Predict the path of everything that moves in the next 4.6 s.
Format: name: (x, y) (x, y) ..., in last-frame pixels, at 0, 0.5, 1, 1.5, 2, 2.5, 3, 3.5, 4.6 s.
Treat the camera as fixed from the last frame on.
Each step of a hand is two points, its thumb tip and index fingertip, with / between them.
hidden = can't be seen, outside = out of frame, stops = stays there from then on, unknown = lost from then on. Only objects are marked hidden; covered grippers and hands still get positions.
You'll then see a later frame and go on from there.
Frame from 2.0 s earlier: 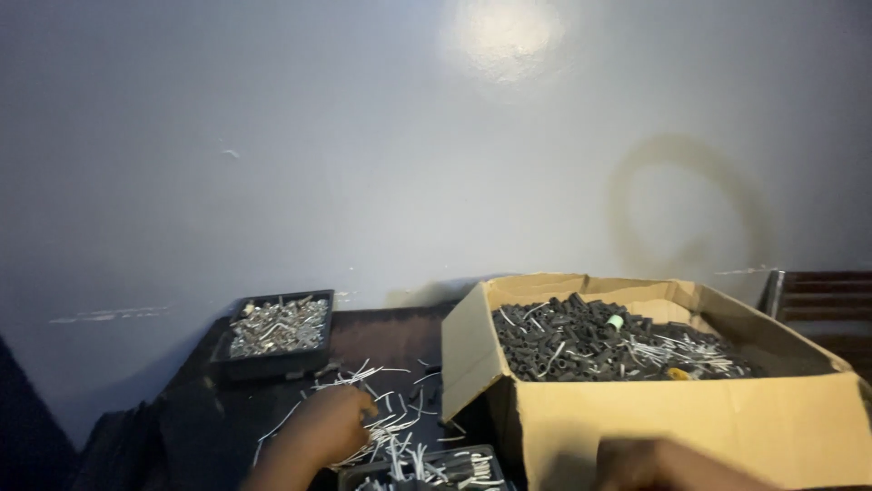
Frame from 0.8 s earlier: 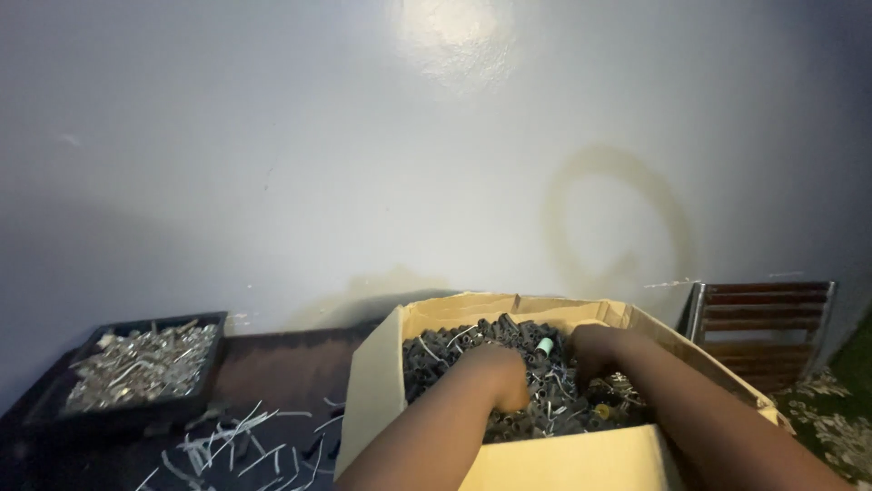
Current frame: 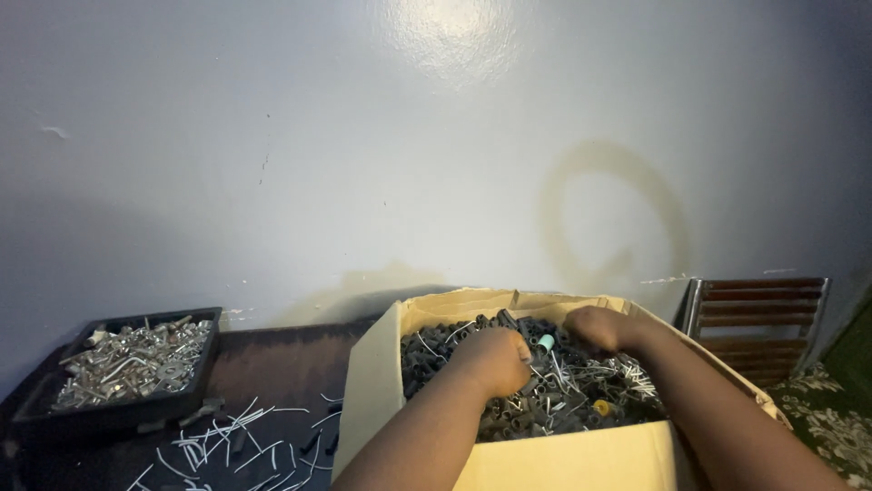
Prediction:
small bunch of white wires: hidden hidden (558, 330) (542, 296) (556, 302) (581, 294) (570, 278) (576, 272) (558, 277)
short black rubber sleeve: hidden hidden hidden hidden hidden (533, 320) (527, 306) (531, 307) (523, 288)
left hand: (529, 367)/(526, 370) (512, 365)/(504, 381) (525, 364)/(530, 350) (509, 323)/(510, 308) (522, 320)/(516, 311) (526, 332)/(524, 320) (525, 315)/(517, 306) (532, 315)/(523, 310) (520, 295)/(511, 289)
right hand: (562, 332)/(567, 343) (546, 361)/(559, 360) (552, 308)/(550, 323) (545, 293)/(546, 309) (544, 299)/(543, 319) (593, 268)/(591, 266) (569, 263)/(572, 251) (580, 252)/(577, 237) (564, 257)/(558, 252)

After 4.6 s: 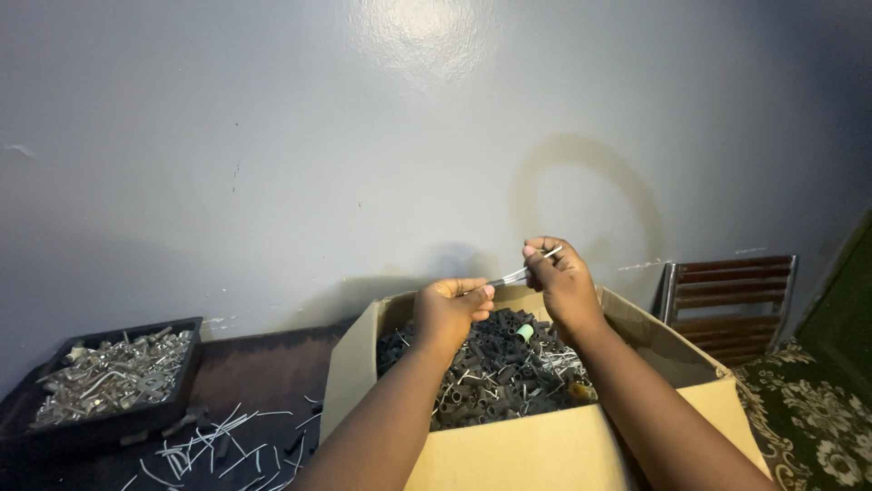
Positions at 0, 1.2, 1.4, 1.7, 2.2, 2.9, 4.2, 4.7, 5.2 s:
small bunch of white wires: (526, 270) (525, 268) (525, 274) (526, 272) (528, 271) (505, 282) hidden hidden hidden
left hand: (491, 289)/(483, 284) (489, 283)/(484, 279) (496, 285)/(492, 281) (494, 284)/(490, 281) (497, 285)/(491, 281) (490, 300)/(498, 287) outside outside/(235, 484) outside
right hand: (531, 251)/(525, 246) (554, 242)/(535, 259) (544, 247)/(526, 263) (562, 240)/(545, 260) (552, 246)/(536, 261) (515, 262)/(509, 280) (504, 303)/(507, 316) (551, 368)/(537, 356) (556, 379)/(533, 358)

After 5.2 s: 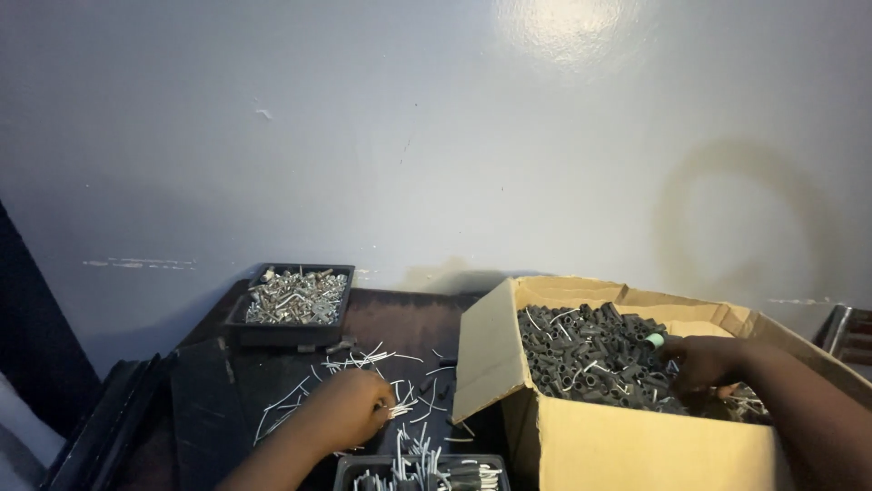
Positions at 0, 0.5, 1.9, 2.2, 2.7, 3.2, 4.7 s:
left hand: (391, 415)/(387, 416) (378, 413)/(382, 397) (404, 410)/(402, 400) (407, 417)/(401, 405) (514, 343)/(518, 359) (617, 323)/(614, 322) (655, 411)/(661, 407)
right hand: (686, 391)/(658, 366) (679, 395)/(651, 363) (666, 333)/(653, 317) (663, 314)/(662, 314) (662, 330)/(667, 344) (636, 316)/(638, 329) (733, 398)/(724, 383)

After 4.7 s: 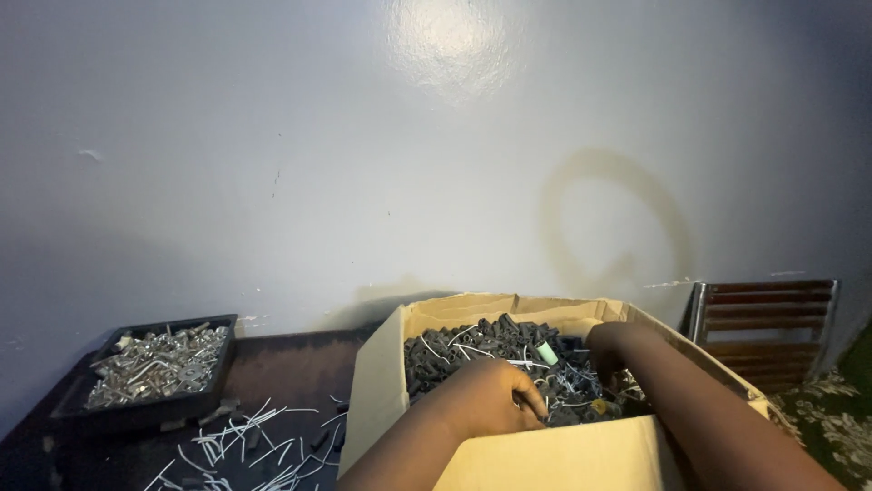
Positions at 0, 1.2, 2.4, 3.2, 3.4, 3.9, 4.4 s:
small bunch of white wires: hidden (585, 313) (540, 312) (527, 330) (523, 330) (526, 306) hidden
left hand: (536, 423)/(542, 417) (486, 397)/(496, 385) (483, 393)/(500, 365) (501, 408)/(494, 415) (503, 409)/(502, 415) (483, 391)/(486, 380) (472, 336)/(461, 309)
right hand: (614, 388)/(608, 374) (577, 322)/(564, 332) (543, 314)/(537, 338) (518, 350)/(537, 351) (528, 349)/(522, 333) (526, 311)/(518, 312) (511, 358)/(538, 348)

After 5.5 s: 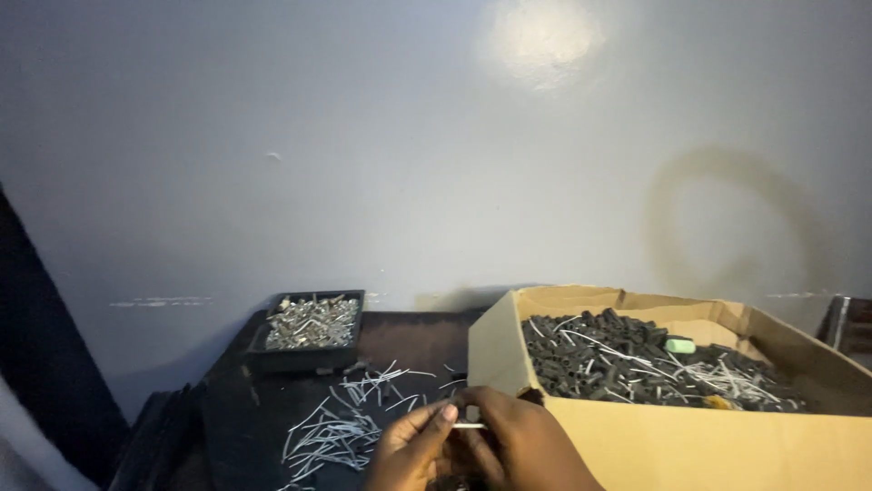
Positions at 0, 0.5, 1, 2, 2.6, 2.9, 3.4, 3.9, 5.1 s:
small bunch of white wires: (469, 426) (507, 422) (522, 433) (508, 414) (511, 415) (510, 411) (492, 410) (489, 416) (476, 410)
short black rubber sleeve: hidden (460, 439) (464, 459) (455, 435) (456, 435) (454, 432) (449, 425) (451, 430) (443, 411)
left hand: (451, 410)/(463, 401) (468, 457)/(478, 435) (474, 478)/(477, 446) (458, 448)/(456, 419) (461, 451)/(455, 422) (458, 447)/(452, 418) (454, 442)/(450, 414) (457, 448)/(453, 419) (433, 416)/(439, 393)
right hand: (462, 424)/(454, 405) (507, 407)/(482, 397) (520, 421)/(500, 412) (506, 401)/(482, 400) (508, 405)/(478, 407) (509, 402)/(477, 399) (505, 398)/(471, 399) (506, 404)/(471, 399) (505, 413)/(501, 404)

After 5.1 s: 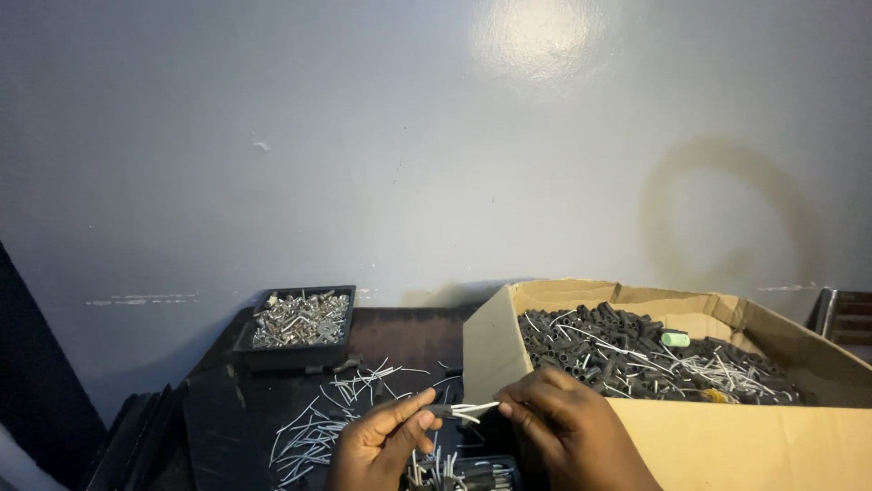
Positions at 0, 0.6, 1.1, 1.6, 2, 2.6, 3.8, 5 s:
small bunch of white wires: (471, 409) (479, 409) (476, 401) (490, 425) (482, 424) (476, 404) (469, 429) hidden
short black rubber sleeve: (437, 411) (446, 417) (442, 408) (455, 425) (454, 423) (446, 411) (454, 430) hidden
left hand: (427, 415)/(432, 391) (437, 425)/(440, 399) (431, 419)/(435, 394) (440, 431)/(450, 401) (440, 428)/(453, 413) (427, 421)/(438, 403) (439, 444)/(445, 416) (389, 476)/(407, 486)
right hand: (503, 411)/(499, 402) (513, 414)/(508, 406) (512, 410)/(509, 395) (494, 450)/(500, 419) (534, 378)/(510, 401) (522, 392)/(497, 393) (480, 427)/(461, 426) (471, 457)/(471, 453)

